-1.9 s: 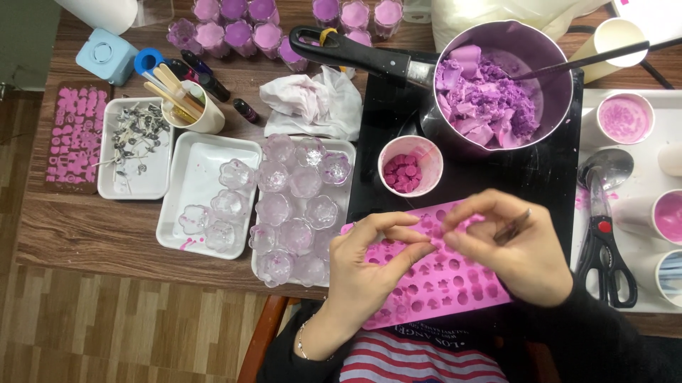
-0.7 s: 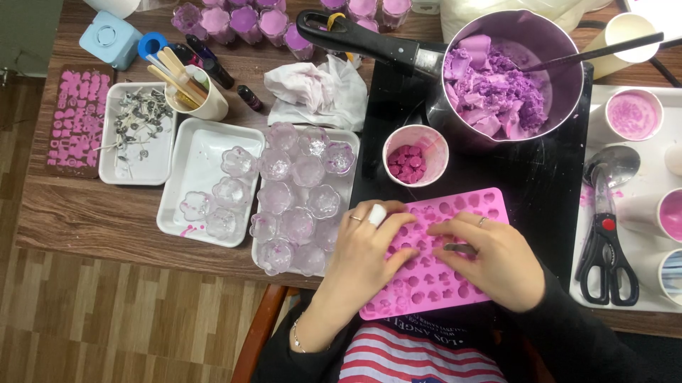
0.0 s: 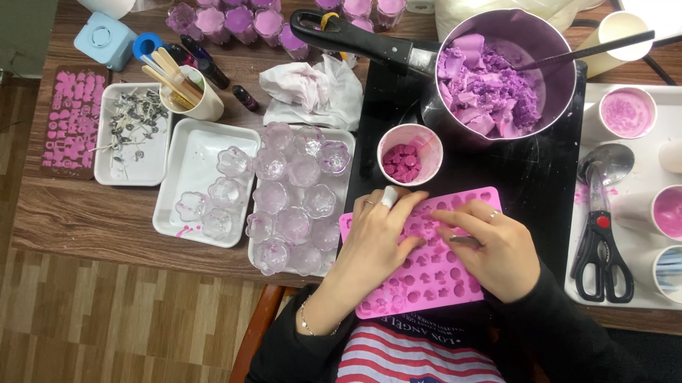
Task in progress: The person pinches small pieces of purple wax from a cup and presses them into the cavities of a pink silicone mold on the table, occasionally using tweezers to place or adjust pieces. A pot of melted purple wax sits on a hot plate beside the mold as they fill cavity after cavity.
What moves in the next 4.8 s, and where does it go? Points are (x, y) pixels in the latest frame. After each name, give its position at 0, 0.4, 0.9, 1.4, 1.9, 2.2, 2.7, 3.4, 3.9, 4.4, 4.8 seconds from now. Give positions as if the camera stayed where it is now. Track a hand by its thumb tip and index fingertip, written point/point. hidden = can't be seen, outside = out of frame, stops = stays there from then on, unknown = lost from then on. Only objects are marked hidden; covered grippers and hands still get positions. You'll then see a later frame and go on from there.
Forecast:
pink silicone mold: (425, 253) (426, 254) (426, 255) (430, 255) (436, 257) (436, 254) (439, 254) (431, 261) (425, 263) stops
metal tweezers: (462, 240) (442, 235) (440, 231) (510, 207) (539, 127) (555, 160) (489, 218) (476, 201) (482, 197) (483, 195) (476, 195)
left hand: (421, 239)/(423, 191) (423, 239)/(427, 182) (422, 240)/(426, 185) (426, 243)/(432, 189) (432, 243)/(436, 197) (430, 241)/(432, 195) (441, 262)/(437, 208) (445, 243)/(433, 199) (433, 225)/(427, 221) (433, 228)/(432, 219) (433, 228)/(434, 221)
right hand: (439, 234)/(433, 213) (442, 234)/(433, 215) (438, 231)/(433, 216) (472, 201)/(475, 190) (509, 113)/(506, 104) (507, 145)/(516, 126) (474, 224)/(466, 195) (456, 216)/(447, 199) (452, 213)/(444, 198) (450, 214)/(442, 206) (448, 213)/(440, 210)

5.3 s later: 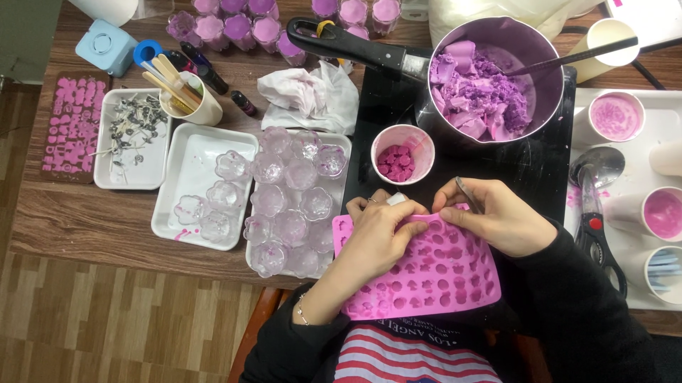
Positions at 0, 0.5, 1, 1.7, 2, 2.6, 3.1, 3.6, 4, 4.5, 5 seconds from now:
metal tweezers: (469, 196) (464, 191) (410, 275) (478, 174) (468, 168) (467, 226) (470, 227) (465, 239) (466, 245) (458, 259) (475, 260)
small magenta wax piece: hidden hidden hidden (429, 184) (420, 163) hidden hidden hidden hidden hidden hidden
left hand: (426, 225)/(428, 219) (420, 215)/(417, 204) (411, 216)/(414, 199) (402, 224)/(403, 210) (402, 223)/(401, 209) (425, 246)/(424, 199) (431, 242)/(425, 207) (427, 236)/(420, 199) (432, 239)/(414, 199) (427, 235)/(411, 203) (429, 232)/(416, 207)
right hand: (442, 215)/(434, 210) (442, 207)/(439, 190) (402, 286)/(397, 261) (442, 186)/(432, 188) (433, 175)/(423, 162) (450, 237)/(443, 212) (449, 238)/(450, 219) (447, 245)/(435, 227) (455, 249)/(434, 225) (456, 251)/(433, 233) (460, 249)/(446, 234)

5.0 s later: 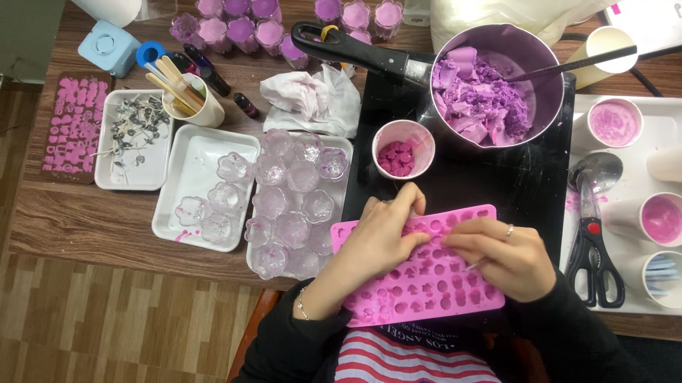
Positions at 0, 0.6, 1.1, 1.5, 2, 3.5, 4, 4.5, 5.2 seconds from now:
pink silicone mold: (418, 266) (421, 265) (421, 265) (421, 265) (421, 265) (421, 271) (426, 269) (441, 269) (459, 262)
metal tweezers: (476, 265) (530, 272) (522, 260) (485, 225) (487, 191) (444, 236) (488, 233) (519, 247) (543, 254)
small magenta wax piece: hidden (463, 229) (451, 249) (447, 234) (433, 182) hidden hidden hidden hidden
left hand: (430, 236)/(418, 211) (439, 246)/(435, 217) (456, 269)/(451, 237) (447, 249)/(439, 220) (426, 226)/(410, 186) (404, 330)/(415, 257) (397, 308)/(397, 299) (386, 285)/(372, 279) (417, 263)/(392, 224)
right hand: (461, 253)/(448, 238) (468, 248)/(474, 241) (461, 253)/(462, 239) (461, 234)/(444, 234) (440, 191)/(444, 184) (437, 243)/(424, 211) (466, 236)/(465, 224) (492, 250)/(488, 246) (514, 256)/(513, 250)

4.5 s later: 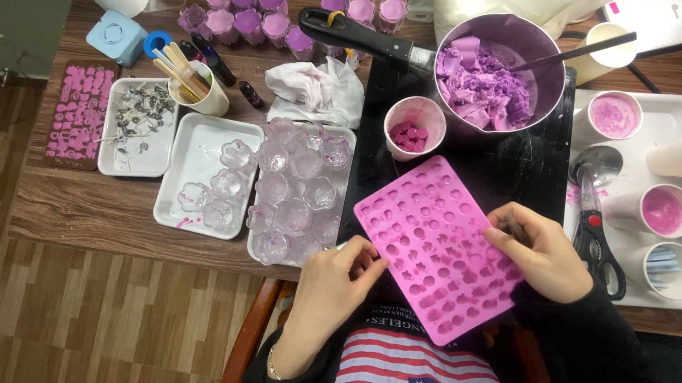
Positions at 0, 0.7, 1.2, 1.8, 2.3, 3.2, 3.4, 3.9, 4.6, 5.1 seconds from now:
pink silicone mold: (439, 250) (457, 240) (442, 243) (432, 239) (425, 232) (425, 229) (423, 230) (423, 232) (426, 230) (429, 232)
metal tweezers: (516, 230) (539, 237) (520, 255) (517, 255) (500, 188) (455, 213) (454, 212) (458, 215) (487, 192) (494, 139)
small magenta wax piece: hidden hidden hidden hidden hidden hidden hidden hidden (443, 185) (440, 146)
left hand: (385, 263)/(371, 258) (416, 242)/(391, 205) (406, 215)/(399, 197) (411, 200)/(412, 193) (410, 191)/(414, 187) (419, 192)/(416, 194) (419, 193)/(418, 195) (417, 192)/(416, 195) (418, 191)/(417, 193) (422, 203)/(419, 194)
right hand: (489, 233)/(486, 230) (512, 240)/(510, 234) (485, 266)/(490, 263) (482, 257)/(488, 262) (473, 186)/(472, 163) (441, 213)/(429, 184) (442, 213)/(429, 183) (441, 215)/(428, 186) (451, 196)/(447, 183) (451, 150)/(447, 143)

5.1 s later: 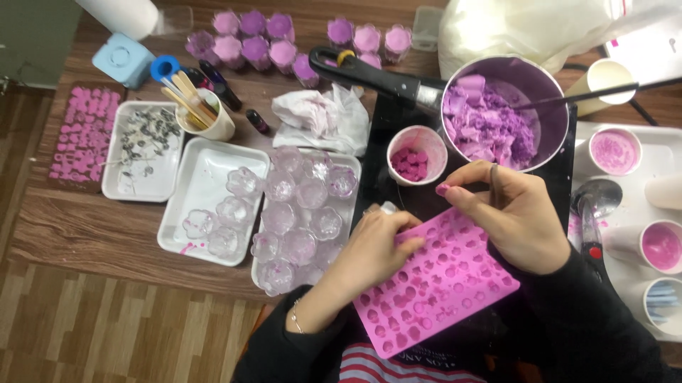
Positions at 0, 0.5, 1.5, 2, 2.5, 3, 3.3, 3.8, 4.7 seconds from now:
metal tweezers: (496, 186) (443, 183) (483, 266) (474, 272) (470, 274) (474, 270) (479, 262) (504, 243) (487, 223)
small magenta wax piece: hidden hidden hidden hidden hidden hidden hidden (452, 242) (436, 229)
left hand: (424, 242)/(420, 232) (423, 249)/(419, 232) (430, 250)/(425, 223) (430, 255)/(415, 224) (428, 254)/(410, 221) (429, 254)/(409, 221) (430, 253)/(409, 223) (428, 251)/(422, 228) (433, 240)/(432, 221)
right hand: (454, 195)/(449, 186) (431, 182)/(421, 165) (453, 264)/(447, 238) (446, 275)/(441, 244) (444, 272)/(440, 243) (439, 266)/(441, 243) (446, 258)/(445, 241) (464, 252)/(458, 241) (447, 234)/(444, 218)

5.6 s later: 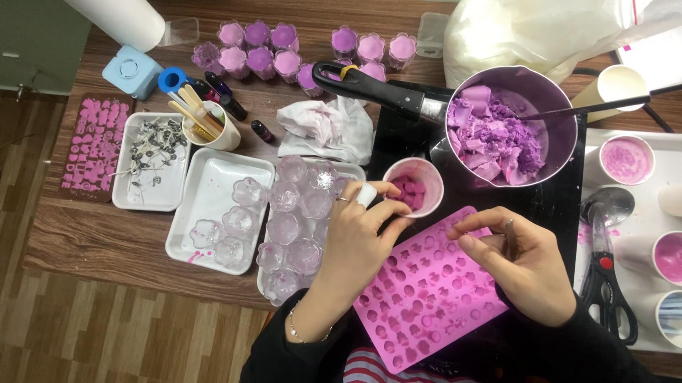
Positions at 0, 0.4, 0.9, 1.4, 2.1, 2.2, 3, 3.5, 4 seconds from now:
metal tweezers: (509, 239) (476, 271) (443, 284) (450, 282) (441, 282) (440, 283) (440, 279) (462, 263) (493, 241)
small magenta wax piece: hidden hidden hidden hidden hidden hidden hidden (422, 255) (446, 232)
left hand: (410, 222)/(404, 213) (392, 249)/(370, 204) (389, 284)/(372, 262) (400, 276)/(386, 244) (403, 272)/(377, 242) (404, 272)/(378, 241) (405, 269)/(378, 244) (405, 269)/(387, 246) (400, 257)/(390, 239)
right hand: (465, 244)/(458, 231) (440, 283)/(435, 262) (422, 293)/(413, 269) (425, 281)/(418, 261) (425, 284)/(409, 258) (425, 284)/(408, 258) (436, 280)/(411, 253) (431, 266)/(427, 255) (456, 241)/(451, 235)

